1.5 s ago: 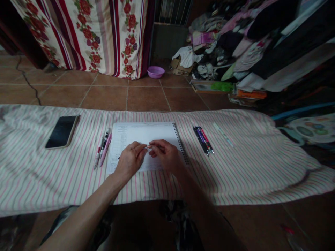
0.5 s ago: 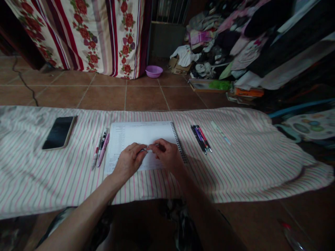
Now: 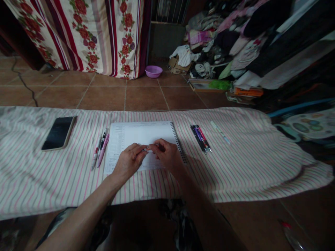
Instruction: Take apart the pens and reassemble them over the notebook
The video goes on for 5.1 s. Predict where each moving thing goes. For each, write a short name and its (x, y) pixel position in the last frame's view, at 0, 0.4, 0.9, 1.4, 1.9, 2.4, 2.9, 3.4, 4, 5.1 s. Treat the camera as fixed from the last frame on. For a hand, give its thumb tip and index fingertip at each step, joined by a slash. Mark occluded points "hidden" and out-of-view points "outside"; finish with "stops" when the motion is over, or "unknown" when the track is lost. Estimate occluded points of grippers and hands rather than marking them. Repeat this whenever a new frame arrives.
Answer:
black pen body: (137, 151) (138, 152) (137, 151) (135, 148) (131, 150) (131, 150) (132, 148) (133, 146) (134, 149) (139, 146)
orange pen cap: (151, 146) (151, 147) (152, 145) (150, 138) (126, 128) (124, 130) (121, 129) (122, 127) (124, 130) (130, 131)
left hand: (146, 152)/(149, 148) (147, 154)/(149, 148) (146, 151)/(148, 147) (146, 144)/(147, 142) (128, 134)/(130, 134) (126, 137)/(129, 135) (124, 136)/(126, 133) (125, 137)/(127, 133) (129, 139)/(129, 135) (132, 140)/(133, 135)
right hand: (149, 146)/(152, 149) (149, 146)/(151, 149) (147, 147)/(148, 144) (147, 144)/(147, 138) (133, 157)/(135, 148) (131, 157)/(132, 153) (134, 153)/(131, 148) (135, 153)/(132, 146) (139, 146)/(138, 145) (135, 143)/(133, 135)

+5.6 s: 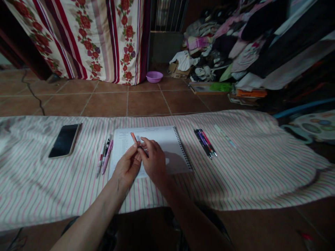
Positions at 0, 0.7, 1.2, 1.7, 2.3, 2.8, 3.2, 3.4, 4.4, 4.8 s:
black pen body: (143, 152) (144, 150) (146, 151) (149, 150) (150, 153) (150, 154) (150, 156) (149, 157) stops
orange pen cap: (134, 138) (134, 138) (136, 138) (137, 136) (135, 143) (132, 146) (127, 149) (128, 152) (132, 155) (132, 156)
left hand: (137, 146)/(139, 139) (137, 147)/(139, 139) (139, 147)/(140, 141) (138, 143)/(142, 141) (132, 138)/(138, 146) (131, 145)/(136, 145) (128, 148)/(135, 148) (130, 150)/(135, 149) (136, 158)/(138, 155) (137, 160)/(137, 155)
right hand: (141, 147)/(140, 138) (140, 149)/(139, 142) (142, 147)/(140, 139) (144, 145)/(143, 138) (143, 149)/(139, 143) (142, 151)/(140, 146) (141, 154)/(142, 155) (143, 156)/(141, 156) stops

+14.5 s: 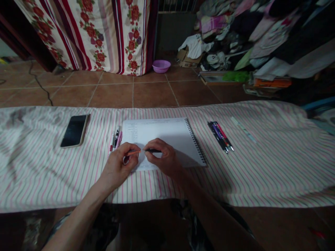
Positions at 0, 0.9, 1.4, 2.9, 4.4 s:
orange pen cap: (134, 153) (130, 154) (131, 154) (130, 153) (127, 155)

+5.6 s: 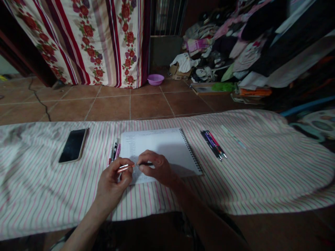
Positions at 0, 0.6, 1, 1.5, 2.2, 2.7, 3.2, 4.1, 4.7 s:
left hand: (132, 169)/(133, 167) (123, 167)/(123, 169) (123, 168)/(122, 170) (125, 169)/(127, 170) (132, 166)/(132, 167) (133, 167)/(133, 167) (132, 167)/(132, 167) stops

